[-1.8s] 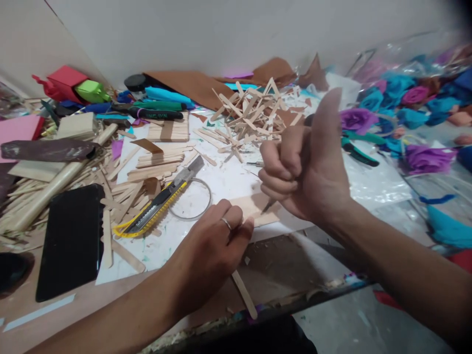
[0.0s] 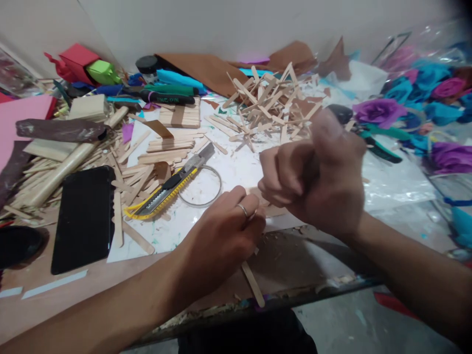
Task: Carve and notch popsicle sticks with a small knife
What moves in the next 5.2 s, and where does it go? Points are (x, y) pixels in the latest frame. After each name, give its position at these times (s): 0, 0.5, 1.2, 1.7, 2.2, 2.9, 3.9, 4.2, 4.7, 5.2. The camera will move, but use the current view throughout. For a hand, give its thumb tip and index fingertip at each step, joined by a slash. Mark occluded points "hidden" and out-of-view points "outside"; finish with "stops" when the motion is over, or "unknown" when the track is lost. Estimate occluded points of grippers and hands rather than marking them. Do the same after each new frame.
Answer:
small wooden-handled carving knife: (310, 171) (310, 177) (309, 188) (311, 180) (315, 176) (336, 175) (280, 174) (270, 204) (291, 205) (321, 218)
wooden popsicle stick: hidden hidden hidden hidden hidden (268, 206) (282, 213) (276, 205) (265, 192) (252, 203)
left hand: (259, 218)/(257, 233) (260, 218)/(256, 233) (259, 216)/(259, 229) (257, 217)/(256, 231) (259, 218)/(257, 234) (254, 220)/(261, 219) (262, 215)/(261, 219) (264, 211)/(259, 221) (259, 205)/(256, 209) (245, 214)/(248, 208)
right hand: (313, 98)/(314, 198) (295, 111)/(312, 205) unknown

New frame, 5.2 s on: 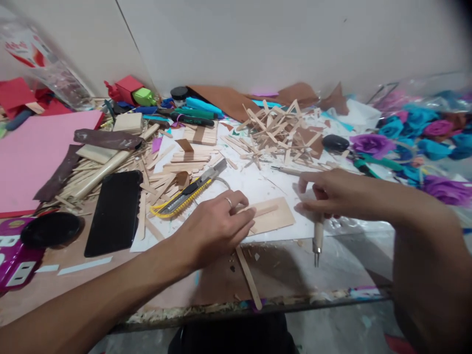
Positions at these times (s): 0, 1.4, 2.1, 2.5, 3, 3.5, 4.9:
small wooden-handled carving knife: (319, 232) (301, 163) (290, 178) (273, 187) (279, 184) (288, 168) (240, 179)
wooden popsicle stick: (257, 212) (262, 208) (264, 209) (263, 211) (262, 214) (268, 219) (226, 173)
left hand: (251, 221)/(254, 217) (255, 217)/(261, 220) (257, 220)/(257, 226) (257, 221)/(256, 229) (259, 219)/(260, 223) (260, 220)/(263, 218) (228, 182)/(229, 170)
right hand: (300, 205)/(302, 198) (308, 118)/(310, 177) (286, 132)/(295, 187) (255, 147)/(282, 193) (268, 151)/(289, 194) (293, 118)/(287, 144) (243, 182)/(252, 185)

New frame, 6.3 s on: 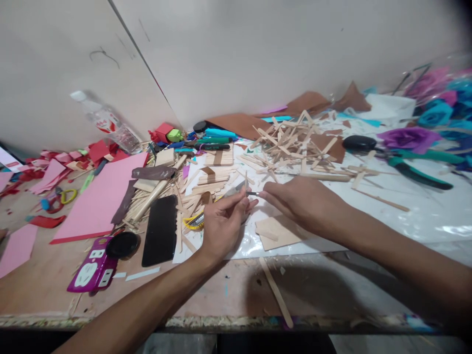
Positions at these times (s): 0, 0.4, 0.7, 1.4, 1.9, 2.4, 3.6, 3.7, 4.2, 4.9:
right hand: (262, 196)/(273, 204) (263, 195)/(276, 204) (261, 199)/(268, 203) (280, 193)/(278, 197) (280, 195)/(278, 198) (275, 197)/(277, 199) (283, 197)/(276, 197) (284, 197)/(277, 198) (280, 197)/(278, 199) (279, 200)/(278, 202)

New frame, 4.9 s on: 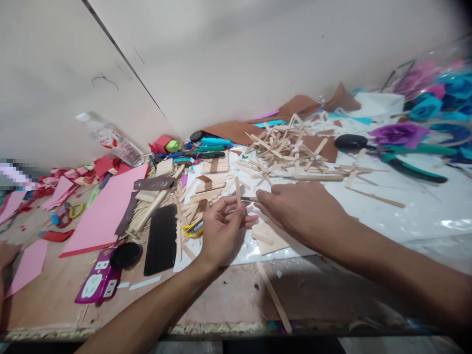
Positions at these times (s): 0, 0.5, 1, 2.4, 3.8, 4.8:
wooden popsicle stick: (238, 196) (238, 197) (240, 197) (244, 198) (252, 202) (257, 199)
left hand: (251, 203)/(246, 203) (251, 204)/(246, 204) (252, 207)/(249, 205) (256, 209)/(252, 197) (263, 224)/(259, 197) (262, 222)/(260, 198)
right hand: (272, 204)/(272, 206) (278, 206)/(268, 202) (277, 207)/(269, 207) (274, 206)/(268, 205) (284, 204)/(279, 207) (275, 199)/(272, 199)

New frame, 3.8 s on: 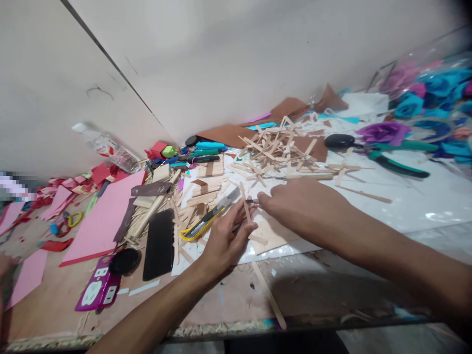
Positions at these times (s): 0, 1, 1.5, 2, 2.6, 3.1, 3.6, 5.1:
small wooden-handled carving knife: (257, 202) (255, 202) (255, 204) hidden hidden hidden (258, 190) (249, 193)
wooden popsicle stick: (246, 205) (250, 201) (250, 204) (250, 204) (249, 201) (246, 201) (239, 210) (230, 206)
left hand: (256, 225)/(252, 198) (256, 223)/(254, 200) (258, 227)/(256, 201) (260, 230)/(261, 208) (261, 229)/(260, 210) (248, 213)/(250, 210) (244, 209)/(243, 212) (236, 204)/(233, 208)
right hand: (276, 205)/(271, 207) (268, 201)/(265, 201) (249, 226)/(261, 205) (252, 220)/(262, 210) (250, 219)/(265, 210) (275, 194)/(271, 198) (252, 195)/(264, 201) (249, 199)/(255, 198)

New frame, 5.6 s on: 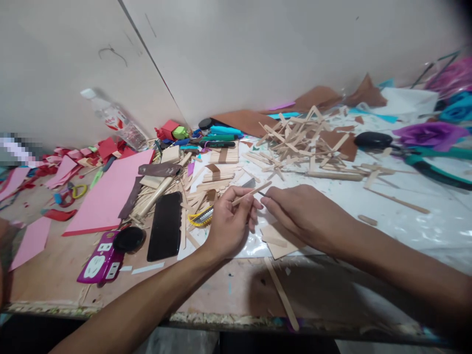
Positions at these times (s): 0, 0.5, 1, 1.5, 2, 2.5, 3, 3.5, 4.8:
wooden popsicle stick: (251, 193) (253, 194) (258, 189) (259, 187) (259, 187) (261, 186) (260, 187) (259, 186) (254, 191)
left hand: (257, 194)/(253, 196) (260, 198)/(258, 197) (263, 200)/(261, 196) (256, 196)/(259, 192) (254, 196)/(259, 191) (254, 197)/(259, 189) (257, 199)/(260, 191) (261, 200)/(262, 192) (266, 201)/(253, 201)
right hand: (265, 203)/(272, 212) (263, 203)/(271, 210) (262, 199)/(270, 212) (265, 196)/(268, 209) (267, 196)/(274, 211) (266, 197)/(271, 210) (266, 198)/(272, 213) (264, 196)/(270, 212) (267, 217)/(271, 217)

